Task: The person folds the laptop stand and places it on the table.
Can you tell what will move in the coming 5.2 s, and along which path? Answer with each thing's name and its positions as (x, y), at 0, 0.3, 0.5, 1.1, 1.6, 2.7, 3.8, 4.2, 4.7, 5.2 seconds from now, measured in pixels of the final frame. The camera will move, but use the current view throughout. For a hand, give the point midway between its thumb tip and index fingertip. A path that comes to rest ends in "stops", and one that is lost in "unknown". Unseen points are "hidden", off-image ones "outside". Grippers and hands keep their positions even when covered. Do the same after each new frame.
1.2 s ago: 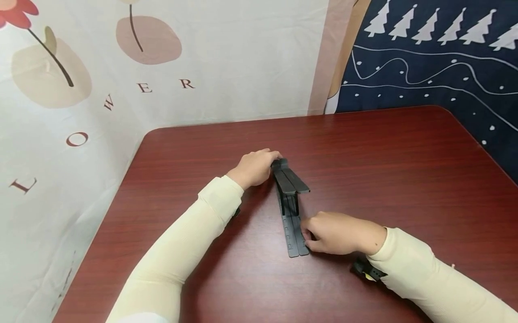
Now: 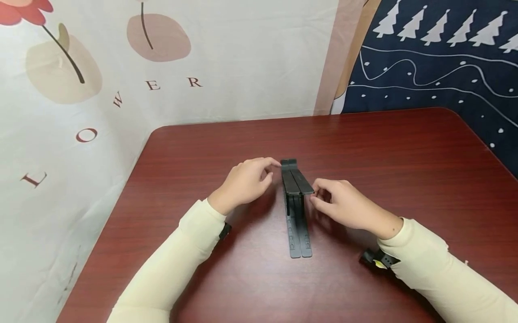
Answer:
left hand: (268, 170) (273, 177) (277, 179) (280, 180) (280, 180) (280, 180) (280, 185) (281, 188) stops
right hand: (306, 201) (304, 189) (299, 185) (297, 186) (298, 184) (297, 180) (296, 185) (296, 187) (296, 188) (296, 192)

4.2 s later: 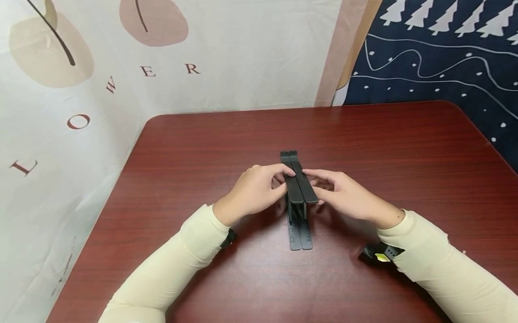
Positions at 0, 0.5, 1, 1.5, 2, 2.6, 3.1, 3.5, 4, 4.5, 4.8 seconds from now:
left hand: (283, 181) (283, 182) (283, 185) (284, 189) (284, 191) (285, 192) (285, 196) (285, 199) stops
right hand: (299, 180) (299, 181) (299, 186) (296, 189) (296, 191) (296, 191) (296, 196) stops

